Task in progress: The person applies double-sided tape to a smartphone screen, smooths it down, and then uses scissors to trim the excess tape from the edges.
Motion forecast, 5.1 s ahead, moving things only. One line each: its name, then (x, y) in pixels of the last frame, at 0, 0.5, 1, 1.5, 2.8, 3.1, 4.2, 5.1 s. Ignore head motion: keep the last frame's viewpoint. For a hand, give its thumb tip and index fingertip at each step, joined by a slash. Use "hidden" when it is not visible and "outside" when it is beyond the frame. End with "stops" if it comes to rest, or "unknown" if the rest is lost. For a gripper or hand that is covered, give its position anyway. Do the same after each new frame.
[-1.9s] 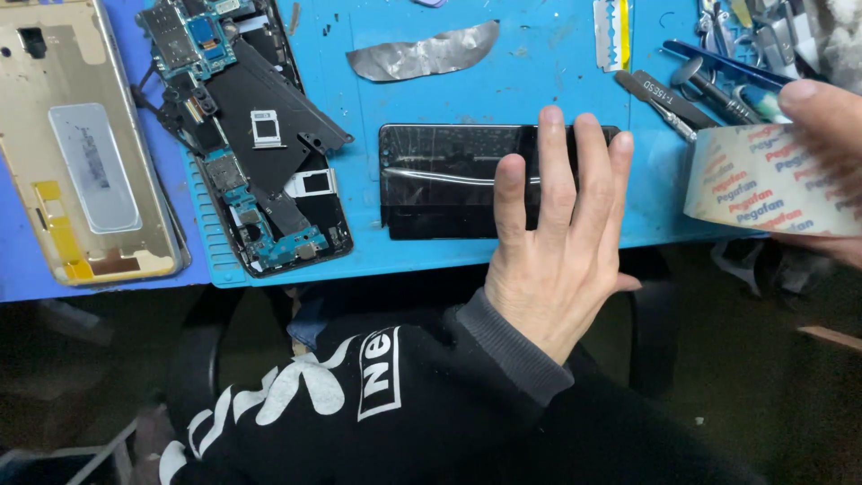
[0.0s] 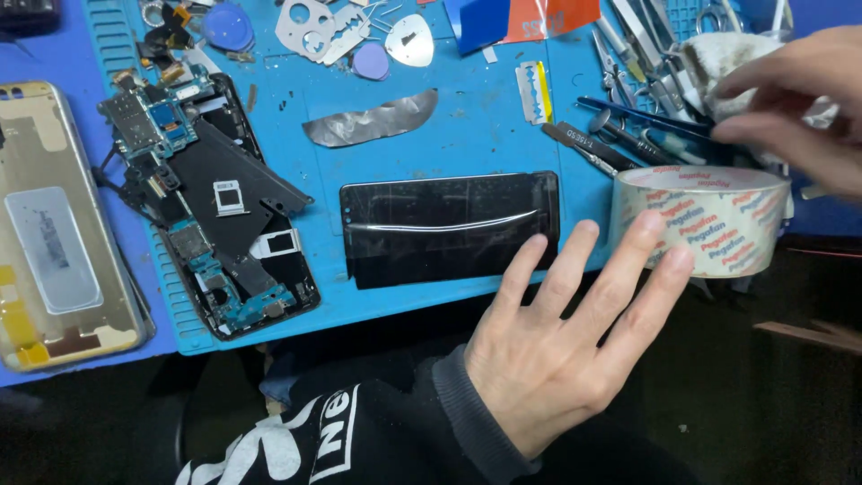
roll of clear tape: (700, 221) (705, 222) (713, 221) (723, 215) (735, 220) (738, 227) (708, 209) (693, 211)
left hand: (647, 310)/(680, 247) (646, 316)/(691, 260) (645, 320)/(700, 263) (645, 308)/(704, 252) (662, 322)/(712, 266) (656, 332)/(713, 276) (639, 305)/(691, 247) (630, 302)/(679, 246)
right hand: (750, 113)/(736, 81) (736, 61)/(725, 27) (762, 58)/(759, 31) (816, 420)/(805, 421) (789, 230)/(800, 194) (840, 41)/outside unknown

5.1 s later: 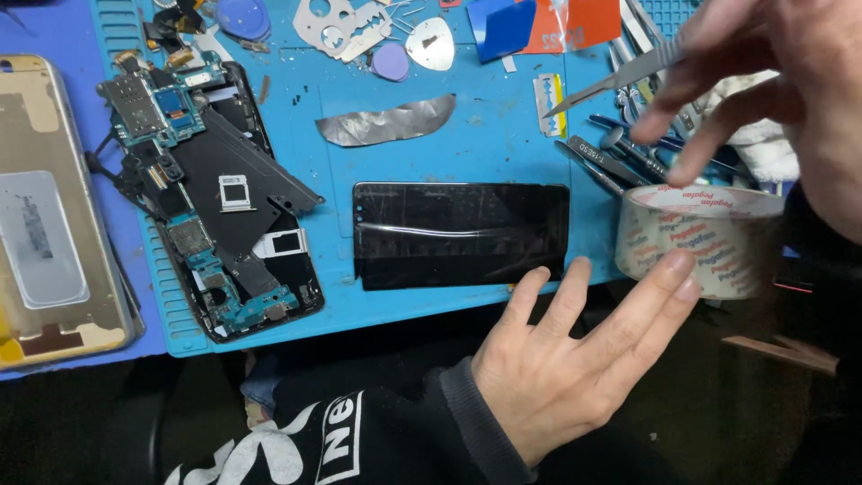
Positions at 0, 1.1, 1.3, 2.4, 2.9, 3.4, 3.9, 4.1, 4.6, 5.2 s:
metal scalpel: (640, 69) (633, 134) (632, 131) (619, 135) (624, 124) (636, 110) (654, 110) (647, 127) (628, 138) (619, 142)
left hand: (637, 325)/(688, 274) (650, 309)/(703, 264) (650, 308)/(703, 266) (651, 302)/(701, 262) (643, 300)/(701, 261) (639, 299)/(703, 261) (629, 302)/(698, 265) (634, 304)/(697, 267) (643, 307)/(695, 263) (632, 305)/(697, 264)
right hand: outside/(700, 57) (618, 99)/(626, 150) (617, 100)/(626, 151) (593, 130)/(607, 165) (598, 118)/(609, 145) (621, 91)/(620, 105) (683, 49)/(661, 103) (629, 103)/(626, 145) (603, 132)/(613, 160) (591, 146)/(605, 178)

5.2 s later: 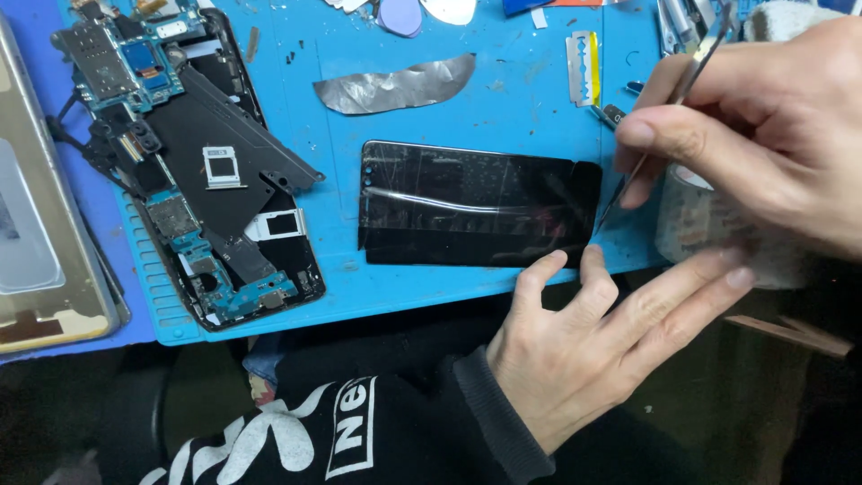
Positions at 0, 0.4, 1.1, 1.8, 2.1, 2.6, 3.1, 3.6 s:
metal scalpel: (663, 121) (677, 106) (687, 102) (660, 116) (660, 117) (682, 93) (676, 97) (745, 126)
left hand: (660, 301)/(741, 261) (660, 297)/(736, 262) (651, 291)/(734, 258) (655, 297)/(729, 260) (654, 298)/(734, 257) (648, 288)/(739, 255) stops
right hand: (631, 124)/(643, 161) (635, 109)/(651, 142) (702, 50)/(683, 93) (623, 130)/(635, 168) (627, 120)/(643, 158) (647, 87)/(653, 111) (706, 35)/(683, 79) (747, 69)/(730, 92)

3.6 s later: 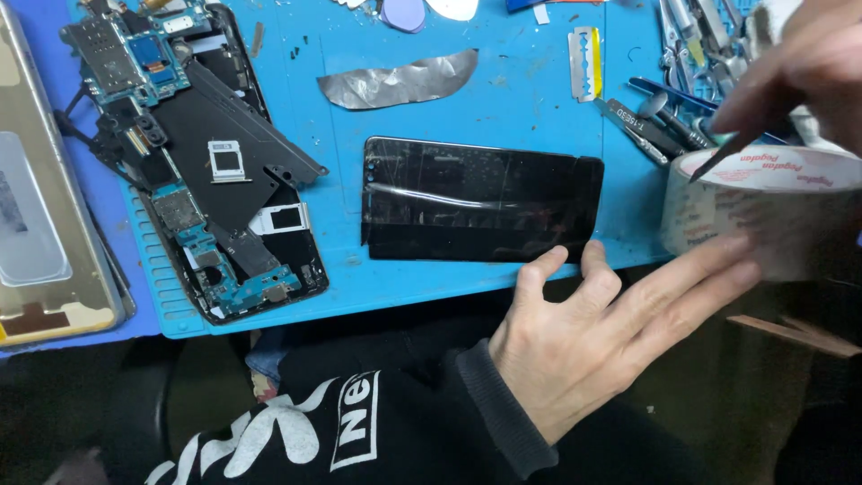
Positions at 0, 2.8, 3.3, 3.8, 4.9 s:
black smartphone screen: (482, 201) (489, 209) (494, 218) (492, 219) (491, 209)
roll of clear tape: (761, 212) (816, 219) (837, 242) (846, 243) (826, 239)
metal scalpel: (754, 128) (827, 22) stops
left hand: (656, 286)/(746, 253) (676, 302)/(760, 253) (671, 316)/(765, 266) (672, 312)/(765, 264) (629, 327)/(638, 179)

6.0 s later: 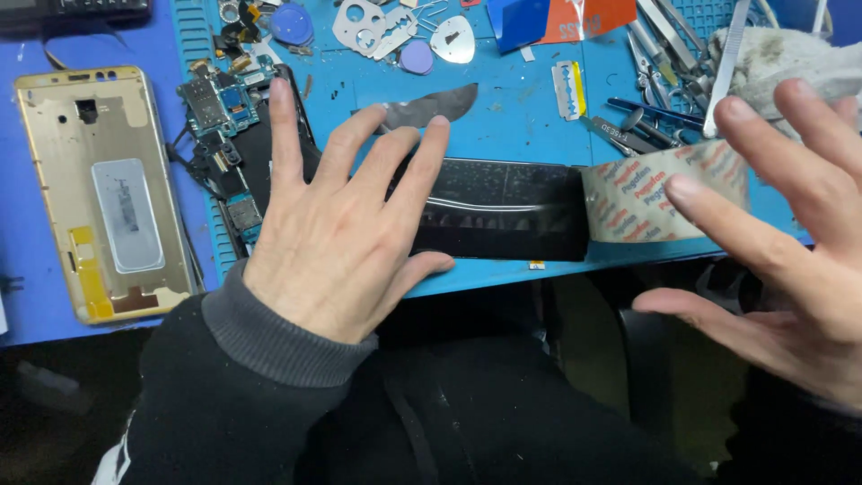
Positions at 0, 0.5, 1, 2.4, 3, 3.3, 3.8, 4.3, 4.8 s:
black smartphone screen: (478, 210) (469, 219) (465, 217) (359, 296) (394, 337) (391, 334) stops
left hand: (446, 254)/(438, 120) (438, 253)/(436, 158) (435, 259)/(431, 126) (308, 326)/(288, 300) (280, 311)/(301, 264) (303, 270)/(316, 275) (291, 261)/(306, 272) (323, 288)/(298, 285) (337, 314)/(303, 280)
right hand: (661, 300)/(675, 190) (647, 272)/(653, 188) (648, 280)/(658, 194) (661, 279)/(724, 192) (459, 297)/(448, 251) (456, 299)/(450, 248) (452, 302)/(445, 254) (451, 297)/(450, 253) (449, 297)/(452, 256)

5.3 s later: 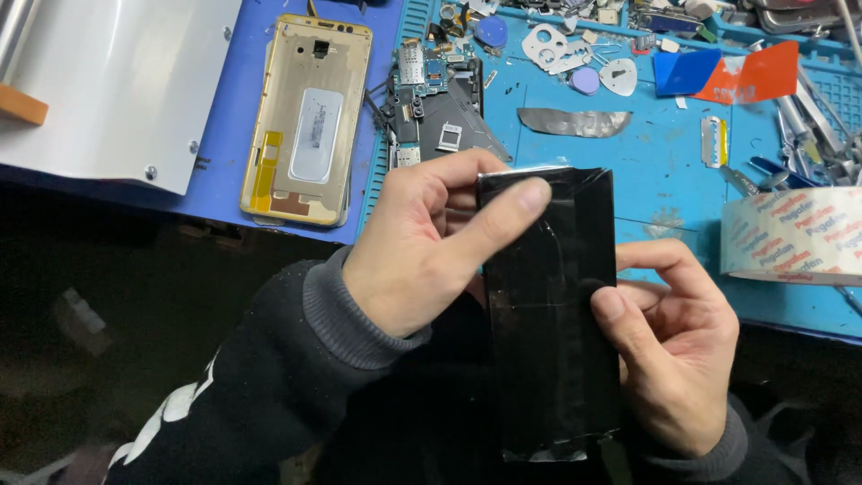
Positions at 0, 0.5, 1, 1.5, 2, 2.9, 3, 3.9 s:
black smartphone screen: (551, 313) (538, 309) (534, 311) (505, 321) (538, 307) (563, 184) (563, 132) (530, 56)
left hand: (534, 210)/(532, 212) (542, 212)/(522, 207) (544, 198)/(541, 194) (541, 194)/(486, 245) (511, 199)/(517, 223) (546, 92)/(542, 109) (534, 41)/(527, 59) (558, 129)/(543, 108)
right hand: (603, 303)/(611, 264) (585, 303)/(598, 270) (587, 303)/(600, 269) (553, 333)/(578, 291) (588, 298)/(601, 265) (664, 213)/(616, 178) (699, 194)/(638, 156) (684, 180)/(675, 100)

